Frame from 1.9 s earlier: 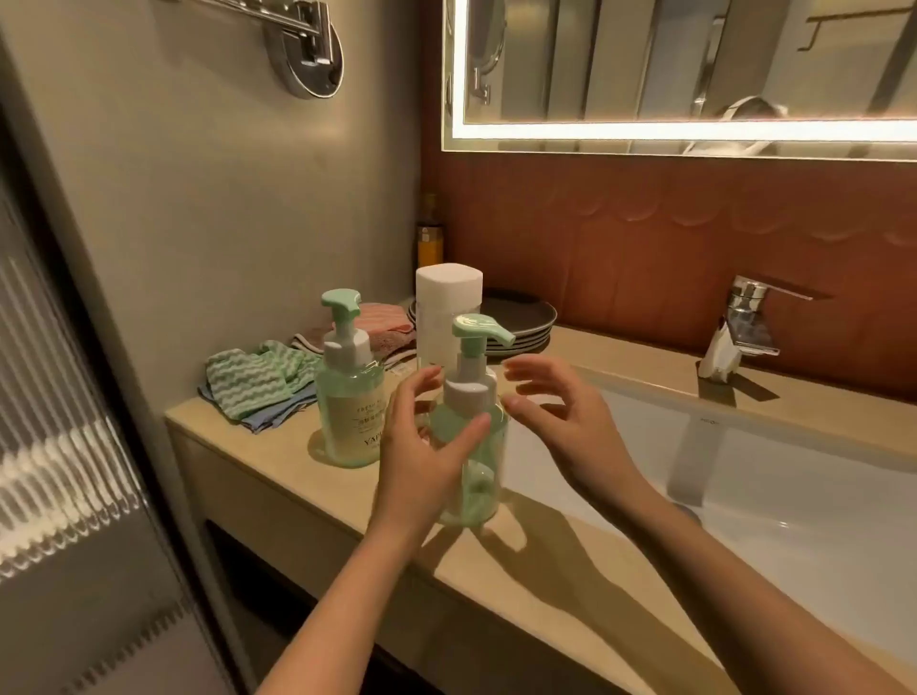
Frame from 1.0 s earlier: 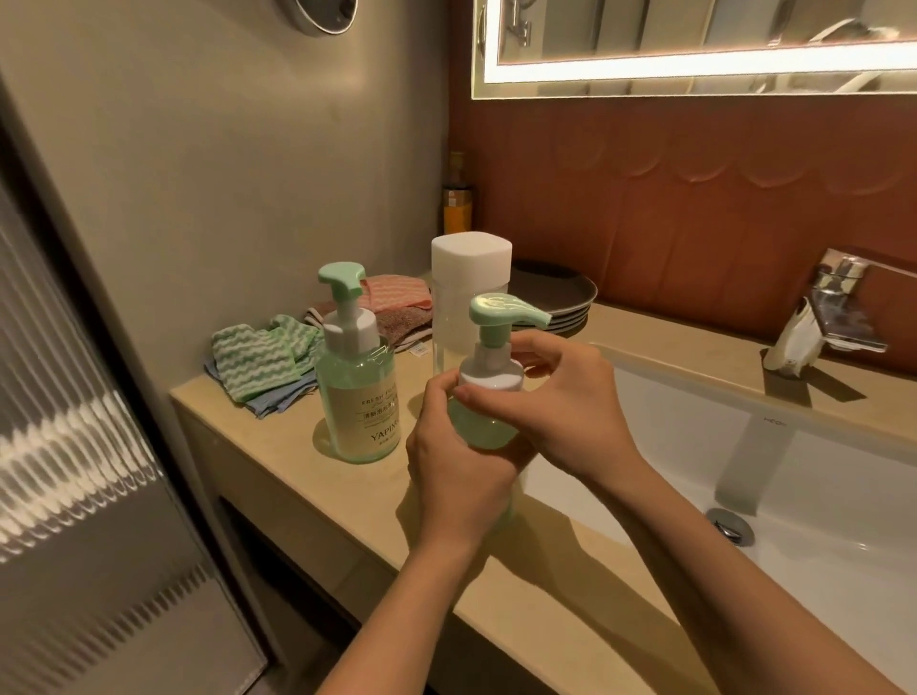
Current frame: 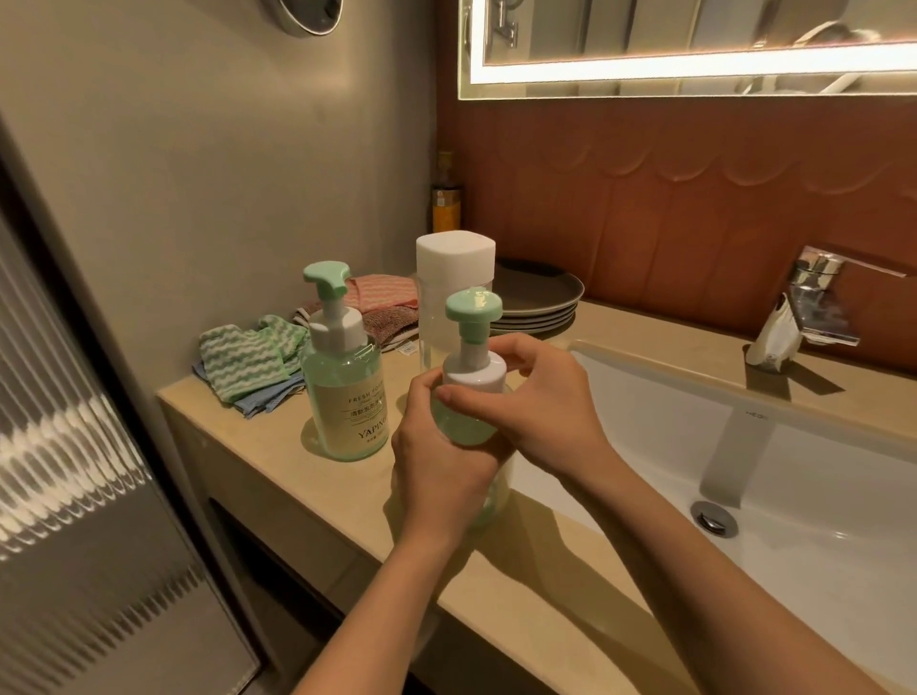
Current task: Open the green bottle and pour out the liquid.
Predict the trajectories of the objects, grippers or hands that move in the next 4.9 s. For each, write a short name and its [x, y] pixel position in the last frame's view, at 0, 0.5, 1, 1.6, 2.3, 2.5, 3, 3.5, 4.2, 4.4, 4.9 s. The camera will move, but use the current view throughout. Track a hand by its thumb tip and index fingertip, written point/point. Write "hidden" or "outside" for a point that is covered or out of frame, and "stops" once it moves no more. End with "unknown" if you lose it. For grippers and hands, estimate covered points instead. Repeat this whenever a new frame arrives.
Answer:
green bottle with label: [467, 433] [473, 429] [469, 434] [469, 433] [455, 446] [458, 468] [449, 472] [438, 467] [439, 446] [442, 442] [442, 421]
green and white pump head: [474, 341] [474, 341] [475, 344] [475, 344] [477, 341] [477, 340] [466, 333] [459, 326] [632, 231] [694, 257] [587, 346]
left hand: [522, 426]/[459, 367] [521, 424]/[462, 371] [516, 427]/[463, 377] [514, 432]/[461, 371] [509, 425]/[464, 370] [511, 434]/[470, 365] [520, 466]/[452, 387] [507, 474]/[459, 405] [504, 477]/[450, 406] stops
right hand: [435, 387]/[461, 340] [429, 381]/[466, 336] [427, 389]/[463, 334] [438, 390]/[467, 338] [419, 389]/[459, 326] [434, 376]/[476, 328] [424, 370]/[474, 339] [422, 356]/[476, 318] [622, 224]/[626, 223] [681, 244]/[715, 244] [568, 340]/[622, 328]

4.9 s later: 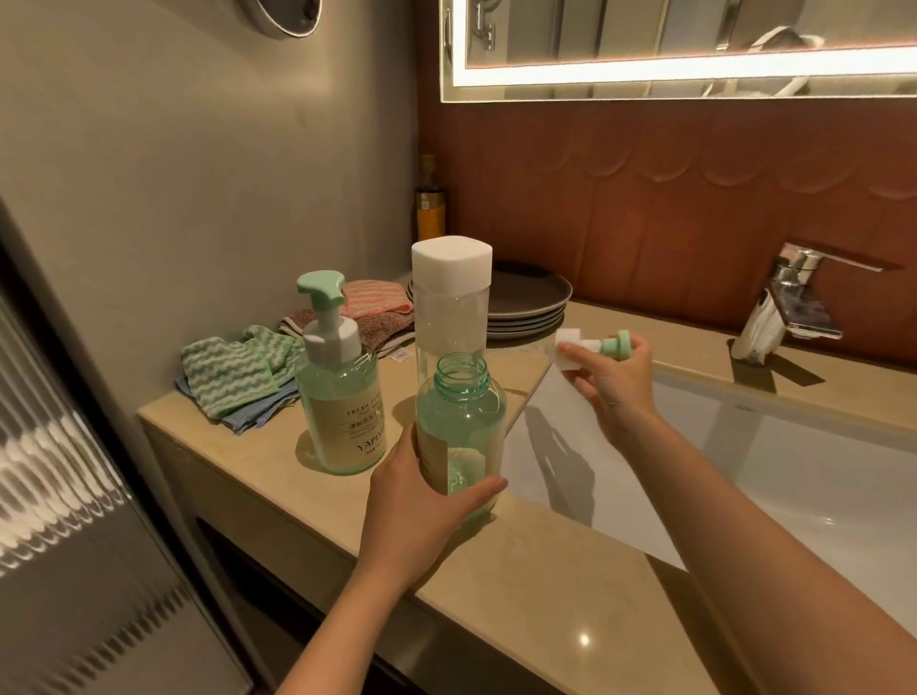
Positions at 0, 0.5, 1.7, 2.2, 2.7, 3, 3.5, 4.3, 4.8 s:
green bottle with label: [461, 437] [443, 424] [390, 408] stops
green and white pump head: [585, 348] [507, 352] [505, 375] [505, 375] [505, 375] hidden hidden hidden hidden
green bottle with label: [342, 411] [342, 411] [342, 411] [346, 410] [281, 421] [359, 469] [471, 490] [468, 463] [468, 463]
green and white pump head: [328, 318] [328, 318] [328, 318] [331, 316] [237, 300] [317, 318] [470, 389] [467, 368] [467, 369]
left hand: [506, 485]/[451, 416] [492, 467]/[425, 405] [424, 419]/[347, 388] [381, 395]/[307, 334] [327, 396]/[241, 335] [409, 473]/[319, 354] [515, 494]/[442, 406] [526, 500]/[453, 418] [522, 499]/[456, 418]
right hand: [564, 343]/[614, 328] [488, 359]/[522, 340] [515, 366]/[522, 327] [431, 403]/[461, 353] [414, 393]/[434, 364] [473, 330]/[471, 332] [535, 372]/[491, 378] [408, 404]/[460, 352] [413, 422]/[433, 354]

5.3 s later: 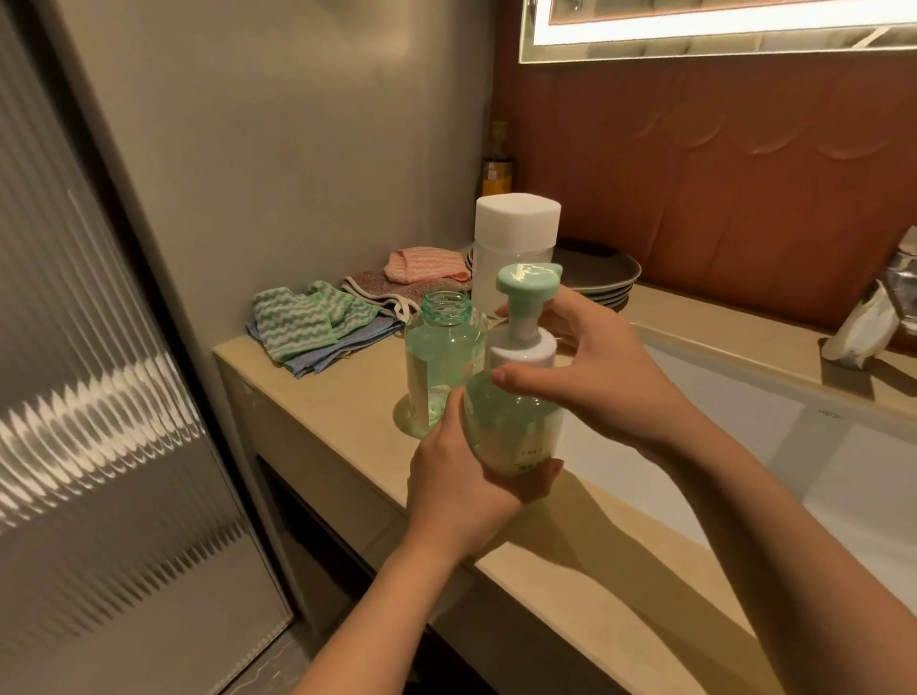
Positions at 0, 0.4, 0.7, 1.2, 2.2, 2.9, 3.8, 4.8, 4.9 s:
green bottle with label: [513, 421] [509, 421] [507, 422] [506, 424] [503, 422] [497, 423] [496, 424] [495, 410] [496, 410]
green and white pump head: [523, 318] [521, 321] [519, 320] [518, 321] [515, 323] [516, 313] [521, 307] [773, 247] [764, 263]
left hand: [568, 465]/[497, 379] [564, 467]/[490, 376] [562, 463]/[488, 378] [558, 458]/[489, 378] [555, 455]/[483, 391] [552, 461]/[477, 380] [552, 460]/[477, 378] [551, 459]/[448, 378] [546, 459]/[449, 376]
right hand: [484, 371]/[494, 297] [466, 363]/[492, 296] [455, 367]/[494, 292] [448, 371]/[492, 300] [449, 371]/[500, 269] [456, 366]/[487, 268] [454, 357]/[516, 215] [781, 225]/[815, 210] [771, 234]/[797, 238]

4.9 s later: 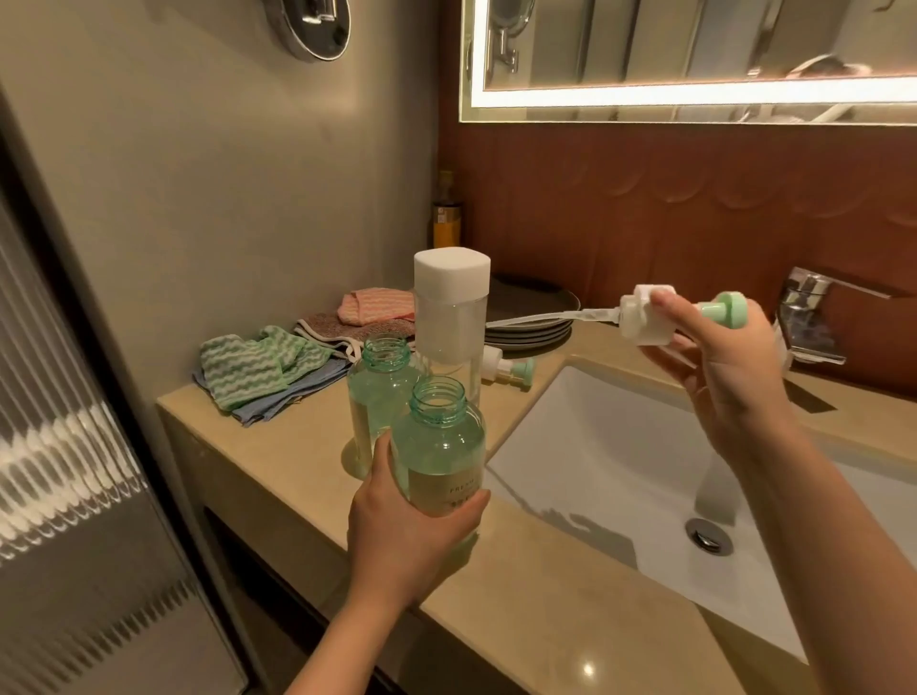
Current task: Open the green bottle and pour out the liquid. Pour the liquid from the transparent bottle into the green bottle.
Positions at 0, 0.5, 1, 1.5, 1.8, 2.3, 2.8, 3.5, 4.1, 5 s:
green bottle with label: [440, 451] [441, 456] [436, 454] [433, 454] [437, 454] [431, 442] [414, 422] [406, 412] [397, 414] [397, 414]
green and white pump head: [656, 314] [554, 388] [503, 381] [495, 382] [491, 380] hidden hidden [449, 374] hidden hidden
tall transparent bottle: [451, 340] [451, 340] [451, 340] [451, 340] [451, 340] [451, 340] [453, 344] [500, 381] [493, 442] [479, 457]
white square cap: [451, 274] [451, 274] [451, 274] [451, 274] [451, 274] [451, 274] [454, 275] [520, 274] [512, 337] [430, 325]
left hand: [488, 497]/[396, 420] [492, 502]/[402, 422] [488, 500]/[399, 418] [485, 499]/[404, 420] [489, 499]/[399, 419] [487, 482]/[381, 411] [462, 461]/[363, 411] [439, 452]/[361, 417] [532, 518]/[461, 447] [526, 521]/[441, 447]
right hand: [659, 289]/[688, 288] [547, 361]/[570, 382] [509, 378]/[513, 381] [479, 391]/[493, 375] [475, 393]/[496, 372] [483, 334]/[505, 308] [417, 359]/[458, 308] [468, 369]/[512, 312] [444, 465]/[491, 366] [372, 314]/[463, 335]

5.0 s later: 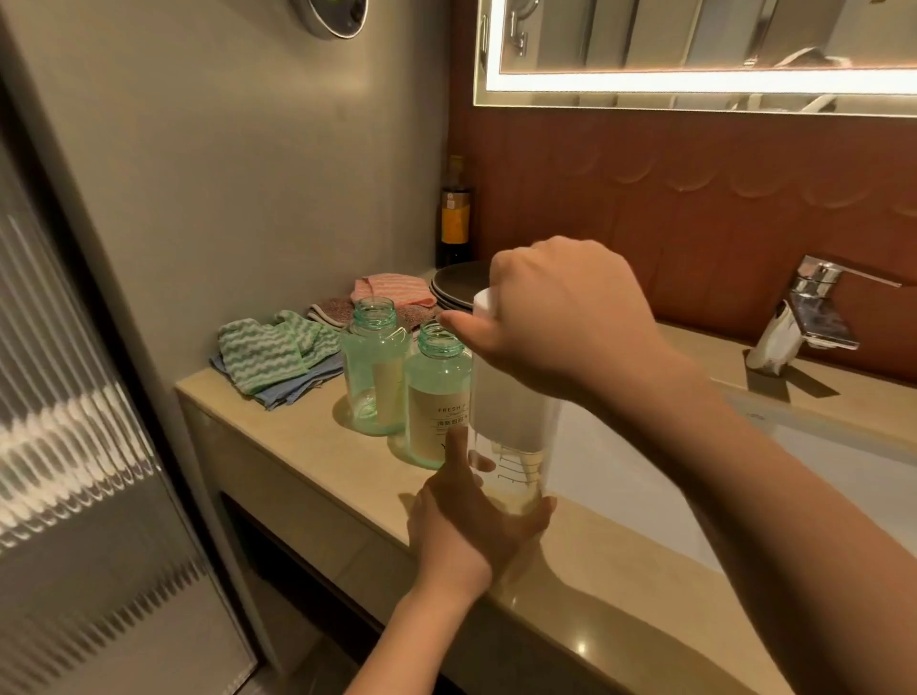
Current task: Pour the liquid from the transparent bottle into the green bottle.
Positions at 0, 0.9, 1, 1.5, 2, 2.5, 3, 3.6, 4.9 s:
tall transparent bottle: [512, 437] [512, 430] [512, 431] [510, 428] [508, 431] [509, 430] [509, 430] [511, 427] [507, 411]
white square cap: [487, 305] [516, 315] [507, 311] [524, 321] [511, 324] [507, 316] [528, 319] [526, 317] [571, 250]
left hand: [560, 498]/[473, 427] [555, 504]/[483, 434] [556, 503]/[476, 420] [556, 504]/[494, 446] [553, 503]/[482, 435] [559, 501]/[478, 428] [559, 504]/[490, 443] [557, 501]/[485, 444] [552, 506]/[496, 465]
right hand: [425, 294]/[512, 315] [444, 314]/[457, 305] [441, 309]/[515, 308] [503, 347]/[467, 279] [473, 333]/[470, 299] [449, 310]/[512, 301] [509, 345]/[468, 309] [493, 328]/[466, 265] [525, 274]/[555, 211]

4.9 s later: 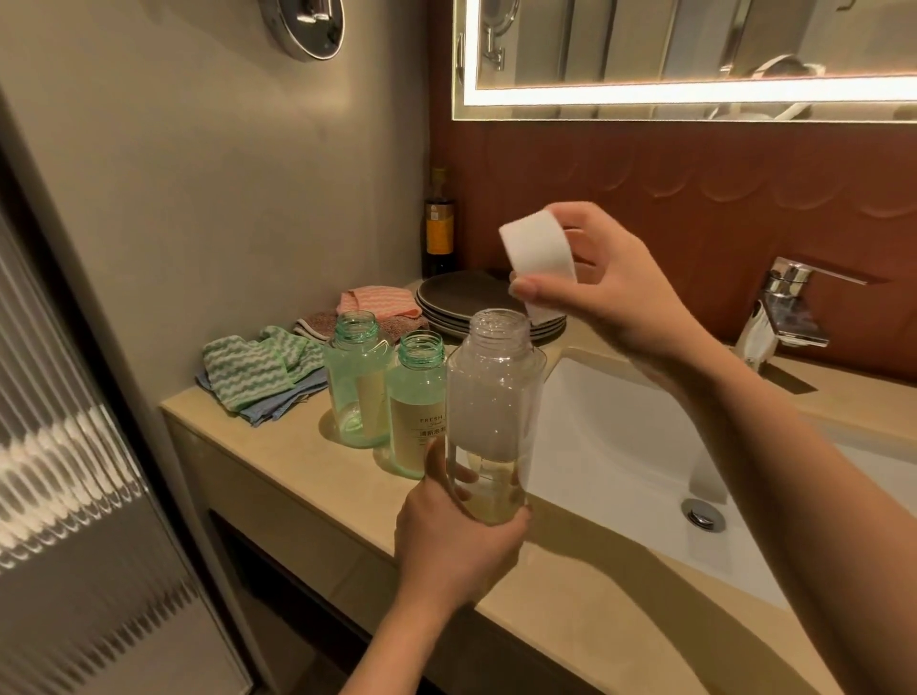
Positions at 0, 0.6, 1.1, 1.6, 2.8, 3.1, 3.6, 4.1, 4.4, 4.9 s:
green bottle with label: [418, 404] [418, 404] [418, 404] [418, 404] [428, 398] [433, 402] [467, 439] [491, 450] stops
tall transparent bottle: [491, 418] [491, 418] [491, 419] [491, 417] [511, 430] [557, 407] [576, 370] [566, 372] [574, 368] [572, 361]
white square cap: [540, 261] hidden hidden hidden hidden [457, 403] stops
left hand: [535, 511]/[480, 473] [536, 510]/[479, 471] [536, 506]/[473, 457] [531, 503]/[472, 458] [451, 413]/[390, 352] [469, 421]/[394, 368] [518, 481]/[444, 400] [531, 508]/[471, 411] stops
right hand: [493, 287]/[523, 224] [508, 392]/[519, 357] [488, 410]/[495, 386] [491, 439]/[487, 398] [452, 468]/[516, 367] [502, 453]/[559, 345] [536, 416]/[573, 314] [558, 435]/[560, 328] [570, 424]/[566, 324] [578, 406]/[566, 319]

